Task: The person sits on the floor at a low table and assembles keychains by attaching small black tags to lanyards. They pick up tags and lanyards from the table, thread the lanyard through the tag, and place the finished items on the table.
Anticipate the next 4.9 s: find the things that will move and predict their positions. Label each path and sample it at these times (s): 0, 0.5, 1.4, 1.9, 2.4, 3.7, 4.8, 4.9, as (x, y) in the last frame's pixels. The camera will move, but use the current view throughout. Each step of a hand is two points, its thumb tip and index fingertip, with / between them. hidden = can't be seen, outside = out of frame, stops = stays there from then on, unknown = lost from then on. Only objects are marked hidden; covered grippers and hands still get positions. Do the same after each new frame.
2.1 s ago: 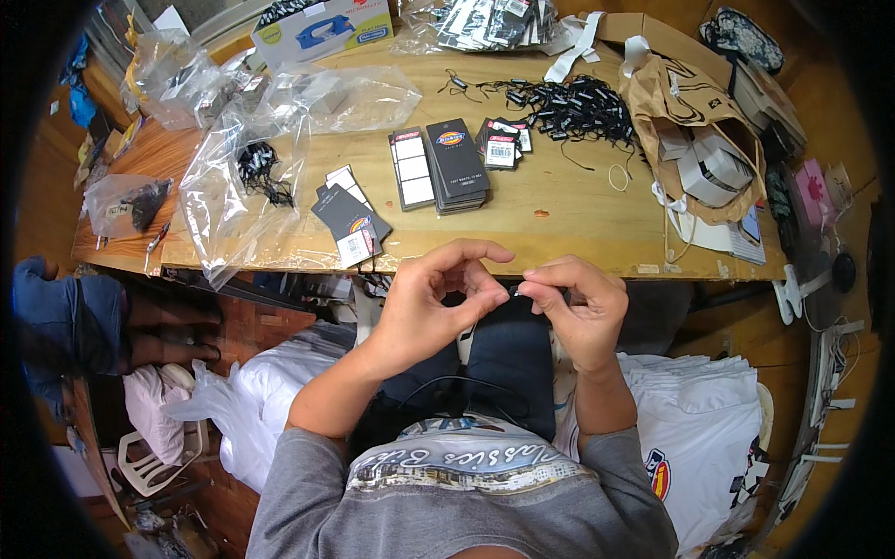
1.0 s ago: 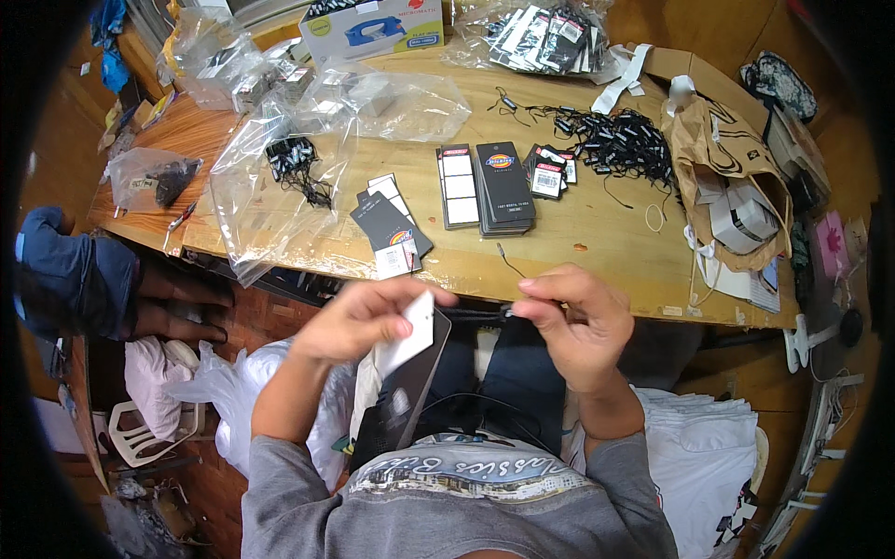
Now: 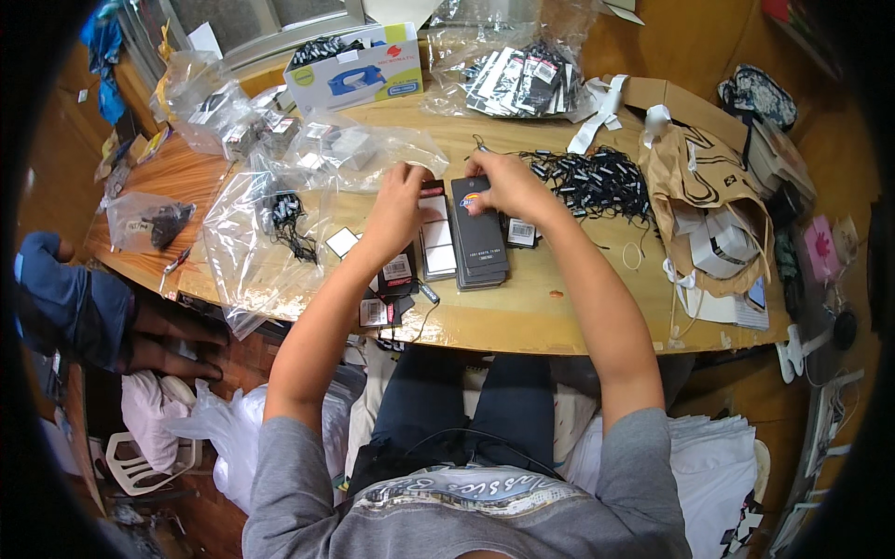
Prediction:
long tag with white panels: (436, 232) (452, 233) (474, 218) (490, 246) (476, 295) (493, 290) (521, 286) (522, 287)
black Dickies tag: (480, 226) (478, 221) (493, 206) (519, 238) (502, 284) (503, 286) (534, 282) (535, 282)
small red and white barcode tag: (522, 231) (522, 231) (546, 183) (515, 194) (496, 238) (526, 262) (550, 265) (551, 264)
black string lanyard with plastic seal: hidden hidden hidden hidden (594, 272) (544, 278) (544, 307) (545, 308)
left hand: (434, 210)/(425, 174) (462, 184)/(457, 176) (477, 167)/(467, 165) (509, 192)/(494, 178) (486, 239)/(484, 220) (516, 266)/(509, 248) (535, 277)/(541, 252) (535, 277)/(541, 253)
right hand: (476, 207)/(471, 174) (512, 188)/(521, 174) (553, 179)/(550, 162) (576, 215)/(572, 206) (603, 254)/(603, 246) (553, 261)/(556, 253) (556, 273)/(572, 270) (556, 273)/(572, 270)

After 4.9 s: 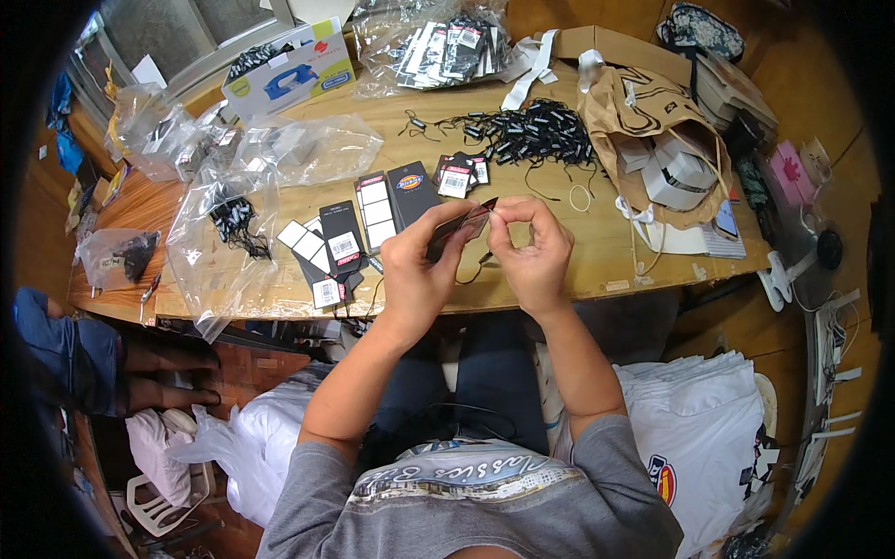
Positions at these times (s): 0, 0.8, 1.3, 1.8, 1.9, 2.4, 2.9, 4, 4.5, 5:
long tag with white panels: (447, 238) (462, 258) (460, 245) (470, 250) (455, 259) (472, 262) (478, 275) (413, 326) (411, 312) hidden
black Dickies tag: (454, 228) (470, 243) (475, 238) (480, 244) (460, 235) (488, 255) (492, 264) (418, 336) (445, 317) hidden
small red and white barcode tag: (478, 212) (492, 222) (494, 233) (499, 226) (498, 244) (501, 248) (503, 260) hidden (450, 308) hidden
black string lanyard with plastic seal: (484, 259) (492, 264) (491, 288) (491, 287) (487, 284) hidden hidden (435, 297) (464, 299) (482, 295)
left hand: (467, 228)/(467, 203) (468, 259)/(479, 204) (462, 252)/(467, 222) (463, 254)/(488, 223) (458, 248)/(476, 218) (467, 269)/(475, 250) (469, 277)/(482, 262) (370, 255)/(374, 258) (376, 277)/(391, 263) (436, 304)/(442, 292)
right hand: (490, 222)/(504, 215) (495, 209)/(504, 207) (491, 243)/(507, 240) (496, 241)/(513, 236) (493, 250)/(511, 245) (490, 263)/(509, 258) (491, 269)/(509, 265) (449, 313)/(440, 283) (476, 304)/(476, 292) (494, 299)/(488, 290)

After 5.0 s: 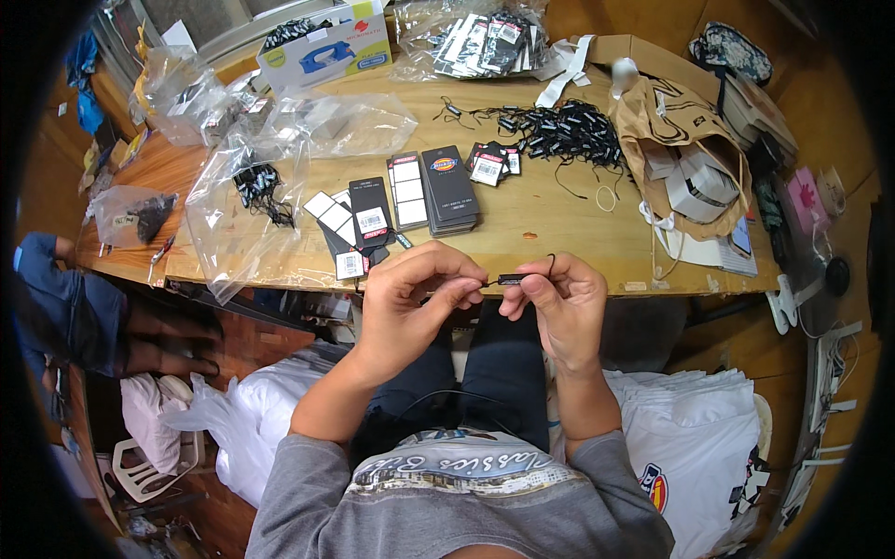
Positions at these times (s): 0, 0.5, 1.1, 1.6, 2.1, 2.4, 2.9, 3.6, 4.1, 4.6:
long tag with white panels: hidden hidden hidden hidden (400, 352) (340, 279) hidden hidden hidden hidden
black Dickies tag: hidden hidden hidden (457, 311) (368, 348) (321, 266) (344, 215) stops
black string lanyard with plastic seal: (509, 279) (508, 282) (508, 283) (499, 291) (460, 311) (428, 303) (370, 263) (363, 287) (359, 270) (359, 270)
long tag with white panels: (407, 190) (407, 190) (407, 190) (407, 190) (407, 190) (407, 190) (407, 190) (411, 189) (398, 174) (404, 169)
black Dickies tag: (449, 184) (449, 184) (449, 184) (449, 184) (449, 184) (449, 184) (449, 184) (449, 184) (448, 185) (441, 158)
left hand: (469, 280)/(476, 268) (474, 281)/(476, 235) (483, 283)/(469, 217) (492, 295)/(480, 225) (360, 305)/(455, 312) (344, 286)/(353, 267) (356, 221)/(363, 198) (410, 192)/(399, 149) (394, 155)/(387, 133) (396, 127)/(398, 130)
right hand: (527, 280)/(521, 271) (526, 280)/(521, 276) (528, 278)/(521, 277) (515, 283)/(512, 287) (466, 301)/(466, 293) (436, 310)/(429, 292) (467, 212)/(464, 176) (394, 307)/(371, 291) (453, 178)/(445, 143) (444, 124)/(448, 113)

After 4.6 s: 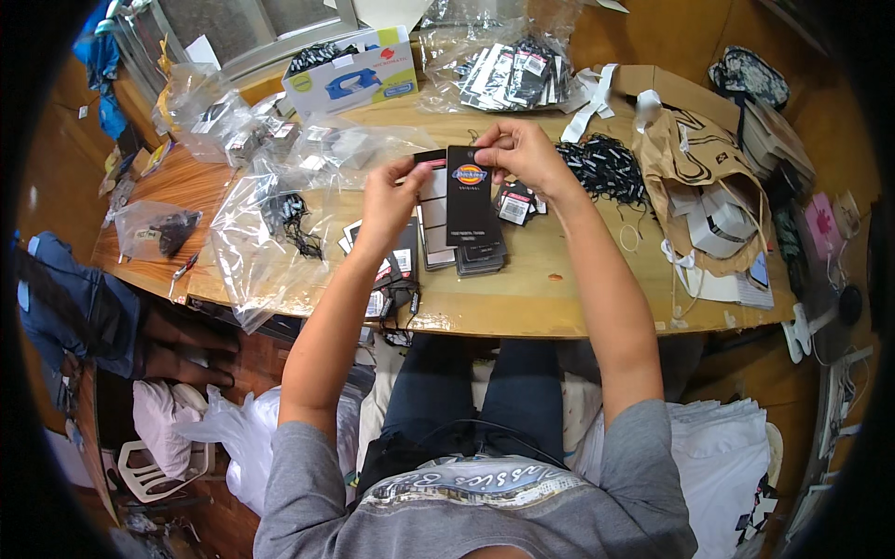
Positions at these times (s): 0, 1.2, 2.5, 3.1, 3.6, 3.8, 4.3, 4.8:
long tag with white panels: (434, 208) (497, 235) (535, 358) (520, 375) (455, 347) (453, 337) (499, 375) (502, 375)
black Dickies tag: (470, 197) (507, 218) (548, 326) (536, 339) (449, 305) (446, 302) (505, 343) (512, 345)
small red and white barcode tag: (515, 207) (511, 197) (559, 300) (546, 310) (445, 269) (444, 268) (511, 319) (515, 322)
black string lanyard with plastic seal: hidden (569, 189) (593, 320) (603, 350) (540, 308) (547, 285) (610, 291) (618, 307)
left hand: (425, 165)/(427, 166) (510, 189)/(508, 179) (551, 292)/(567, 289) (535, 295)/(554, 289) (432, 262)/(451, 233) (432, 262)/(442, 239) (506, 312)/(513, 301) (508, 313)/(514, 302)
right hand: (474, 163)/(477, 151) (566, 185)/(567, 177) (579, 315)/(584, 311) (620, 363)/(620, 352) (591, 332)/(587, 329) (634, 315)/(633, 311) (736, 266)/(726, 262) (735, 283)/(735, 266)

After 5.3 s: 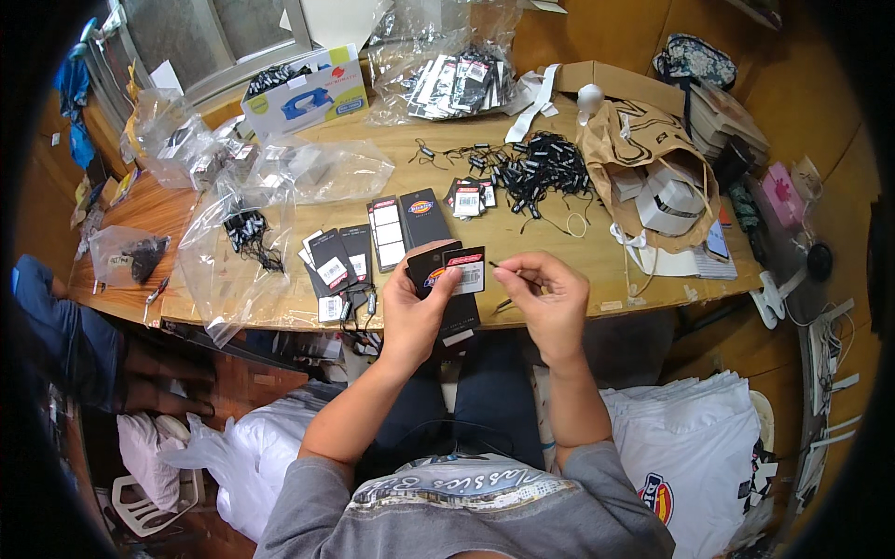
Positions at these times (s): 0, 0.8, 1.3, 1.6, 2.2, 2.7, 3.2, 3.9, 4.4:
long tag with white panels: (447, 310) (457, 296) (459, 293) (434, 298) (441, 296) (468, 298) (445, 325) (413, 315) (430, 368)
black Dickies tag: (447, 291) (467, 292) (476, 278) (484, 279) (471, 297) (482, 290) (471, 302) (420, 313) (467, 370)
small red and white barcode tag: (466, 271) (477, 286) (494, 273) (500, 287) (493, 282) (494, 285) (476, 298) (421, 315) (471, 365)
black string lanyard with plastic seal: (503, 305) (500, 315) (493, 317) (495, 318) (517, 306) (518, 314) (503, 314) (472, 312) (444, 336)
left hand: (455, 270)/(450, 252) (461, 304)/(484, 269) (456, 298)/(475, 263) (464, 311)/(489, 281) (437, 288)/(454, 262) (455, 303)/(472, 286) (459, 310)/(462, 299) (408, 302)/(404, 304) (411, 300)/(414, 300)
right hand: (500, 272)/(507, 268) (492, 277)/(499, 278) (496, 285)/(501, 283) (497, 289)/(504, 285) (494, 294)/(501, 292) (489, 304)/(496, 297) (474, 309)/(481, 303) (505, 314)/(499, 302) (478, 342)/(470, 333)

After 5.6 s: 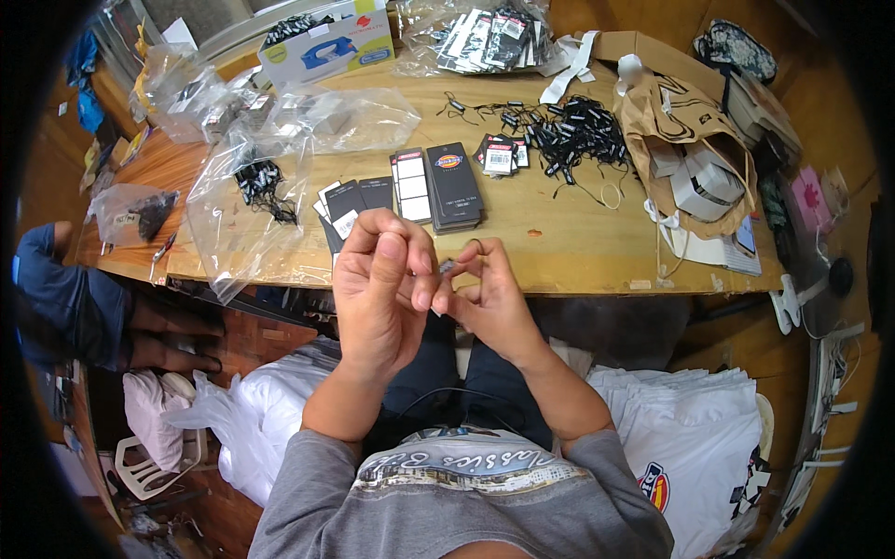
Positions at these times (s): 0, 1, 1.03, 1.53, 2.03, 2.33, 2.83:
long tag with white panels: hidden hidden hidden (402, 309) (417, 346) (424, 342) (435, 334)
black string lanyard with plastic seal: (447, 267) (381, 313) (383, 309) (456, 285) (472, 279) stops
left hand: (379, 234)/(393, 226) (324, 260)/(328, 221) (329, 259)/(332, 219) (406, 273)/(412, 258) (447, 285)/(439, 248) (457, 288)/(446, 254) (459, 285)/(448, 250)
right hand: (440, 297)/(454, 256) (401, 332)/(387, 292) (400, 327)/(389, 288) (467, 282)/(461, 269) (484, 281)/(489, 268) stops

